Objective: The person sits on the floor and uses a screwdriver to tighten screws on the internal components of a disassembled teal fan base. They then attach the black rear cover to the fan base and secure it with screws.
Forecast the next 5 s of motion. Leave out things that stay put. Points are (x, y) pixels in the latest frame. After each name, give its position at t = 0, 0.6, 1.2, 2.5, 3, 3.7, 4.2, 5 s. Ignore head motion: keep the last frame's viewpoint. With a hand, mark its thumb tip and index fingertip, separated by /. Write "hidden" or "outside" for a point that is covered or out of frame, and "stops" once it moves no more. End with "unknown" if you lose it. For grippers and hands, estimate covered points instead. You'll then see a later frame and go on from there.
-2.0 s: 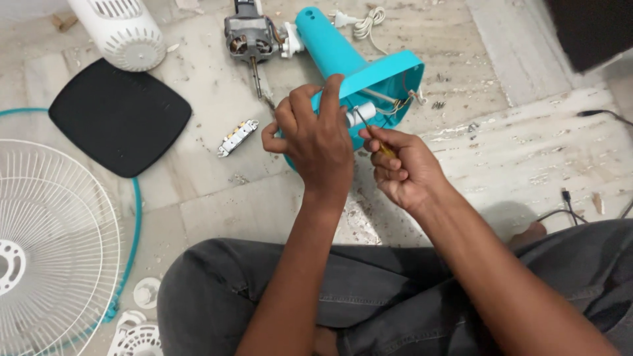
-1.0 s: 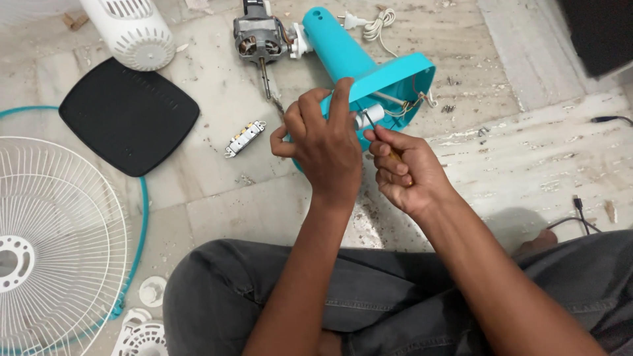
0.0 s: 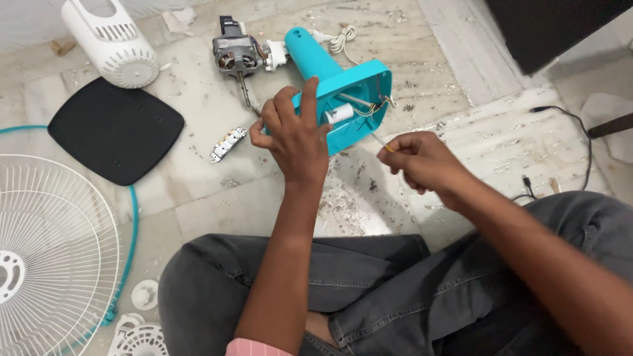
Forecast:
teal fan base: (338, 94) (342, 99) (331, 106) (337, 105) (337, 105) (337, 105) (337, 105) (344, 101)
yellow-handled screwdriver: (389, 149) (377, 163) (374, 163) (365, 175) (362, 170) (348, 152) (357, 150) (343, 140)
push-button switch block: (228, 143) (228, 143) (228, 143) (230, 141) (261, 155) (316, 176) (328, 153) (317, 133)
left hand: (326, 128)/(312, 82) (339, 134)/(317, 82) (316, 149)/(296, 132) (229, 154)/(221, 147) (256, 176)/(251, 157) (295, 176)/(298, 167) (303, 139)/(294, 130) (294, 115)/(289, 100)
right hand: (380, 156)/(384, 165) (373, 174)/(375, 168) (370, 174)/(375, 166) (363, 185)/(362, 174) (358, 179)/(359, 173) (344, 149)/(332, 160) (336, 159)/(332, 152) (320, 141)/(322, 134)

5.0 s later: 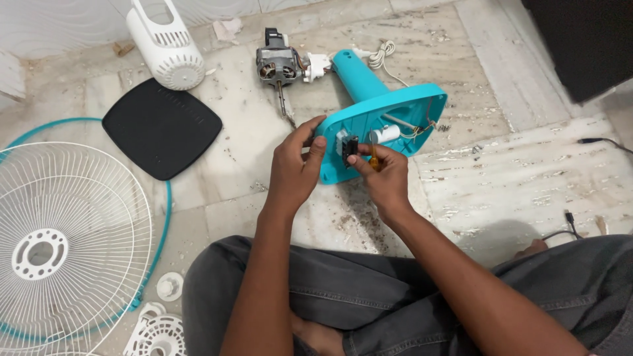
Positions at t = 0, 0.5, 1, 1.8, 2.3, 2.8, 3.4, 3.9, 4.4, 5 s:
yellow-handled screwdriver: (374, 159) (374, 159) (372, 159) (360, 197) (399, 205) (391, 187) (391, 155) (388, 142) (383, 146) (377, 145)
small metal screw: hidden hidden hidden hidden hidden (269, 170) (366, 164) (365, 148) (355, 140) (353, 142)
left hand: (327, 134)/(323, 117) (332, 140)/(328, 121) (341, 150)/(325, 128) (254, 178)/(249, 173) (248, 189)/(245, 186) (267, 170)/(265, 168) (366, 172)/(364, 166) (359, 150)/(354, 145) (340, 137)/(333, 115) (339, 134)/(333, 119)
right hand: (350, 158)/(352, 151) (348, 157)/(351, 149) (344, 161)/(350, 152) (348, 212)/(350, 211) (391, 224)/(390, 215) (381, 199)/(383, 196) (370, 162)/(368, 162) (368, 150)/(366, 155) (359, 144)/(361, 142) (356, 144)/(359, 143)

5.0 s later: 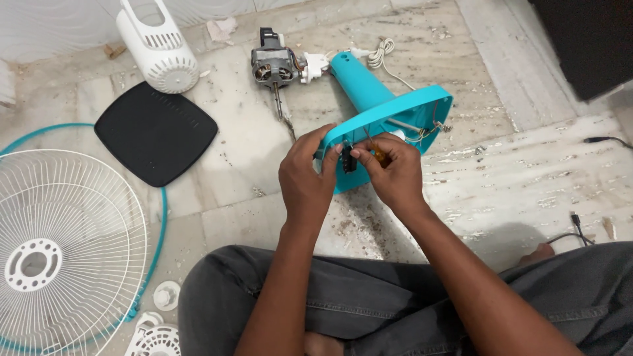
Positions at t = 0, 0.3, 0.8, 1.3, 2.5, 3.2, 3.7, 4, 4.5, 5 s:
yellow-handled screwdriver: (377, 152) (378, 150) (380, 149) (383, 150) (397, 162) (391, 178) (388, 179) (386, 178) (389, 175) (384, 169)
small metal screw: (351, 149) (352, 148) (353, 146) (354, 144) (365, 145) stops
left hand: (337, 143)/(330, 126) (337, 143)/(331, 126) (337, 143)/(331, 127) (343, 147)/(336, 128) (355, 154)/(334, 132) (358, 155)/(339, 133) stops
right hand: (354, 151)/(357, 150) (356, 149)/(357, 149) (356, 149)/(357, 150) (357, 146)/(364, 142) (390, 182)/(391, 148) (388, 189)/(392, 172) (386, 188)/(390, 175) (383, 188)/(389, 173) (386, 183)/(394, 165) (390, 171)/(389, 172)

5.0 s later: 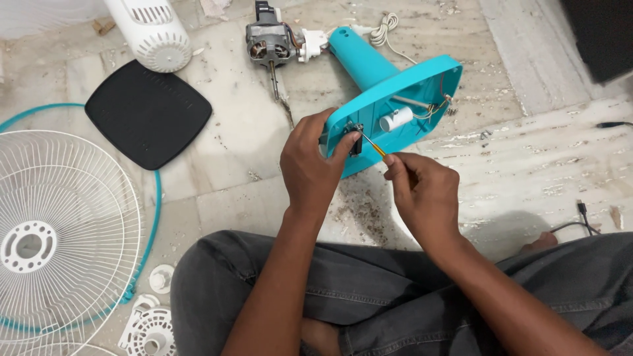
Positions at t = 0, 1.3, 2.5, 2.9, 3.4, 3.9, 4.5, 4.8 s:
right hand: (389, 156)/(388, 157) (387, 165)/(396, 154) (388, 162)/(395, 152) (389, 154)/(375, 161) (383, 160)/(386, 158) (380, 166)/(386, 160) (389, 153)/(385, 160) (389, 153)/(388, 155)

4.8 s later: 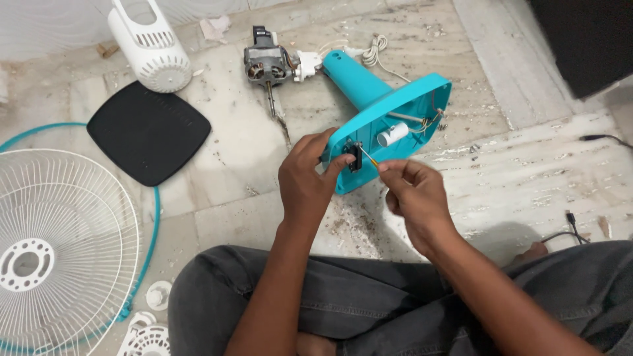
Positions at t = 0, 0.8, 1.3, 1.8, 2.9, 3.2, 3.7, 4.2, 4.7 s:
yellow-handled screwdriver: (377, 164) (375, 173) (386, 171) (387, 177) (389, 170) (384, 166) (385, 168) (389, 169) (399, 154)
left hand: (355, 156)/(336, 130) (362, 164)/(342, 130) (350, 163)/(342, 128) (345, 163)/(345, 128) stops
right hand: (381, 168)/(381, 170) (379, 173)/(365, 184) (381, 177)/(386, 171) (393, 166)/(379, 178) (382, 170)/(387, 167) (383, 170)/(386, 170) (378, 171)/(384, 168) (394, 159)/(392, 168) (389, 159)/(386, 165)

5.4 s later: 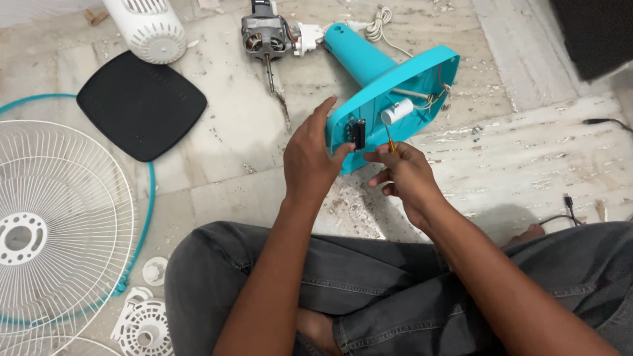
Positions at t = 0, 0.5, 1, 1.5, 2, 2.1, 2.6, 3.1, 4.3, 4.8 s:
teal fan base: (388, 91) (391, 96) (384, 105) (384, 105) (384, 105) (384, 105) (384, 105) (382, 104) (382, 99) (381, 98)
yellow-handled screwdriver: (392, 145) (379, 154) (375, 183) (395, 188) (389, 171) (389, 170) (389, 168) (384, 158) (377, 148) (375, 149)
small metal screw: hidden hidden hidden hidden (360, 177) (362, 176) (360, 172) (359, 171) (353, 154) (351, 155)
left hand: (353, 150)/(332, 100) (348, 166)/(326, 110) (248, 171)/(243, 165) (248, 166)/(246, 165) (355, 177)/(353, 179) (358, 176)/(358, 178) (358, 171)/(346, 175) (340, 160)/(324, 154) (343, 152)/(324, 148) (343, 154)/(325, 147)
right hand: (382, 146)/(375, 154) (370, 171)/(369, 161) (372, 199)/(369, 194) (392, 202)/(391, 198) (367, 180)/(366, 179) (365, 178)/(363, 178) (363, 176)/(363, 176) (362, 169)/(361, 169) (355, 159)/(365, 158) (354, 158)/(365, 159)

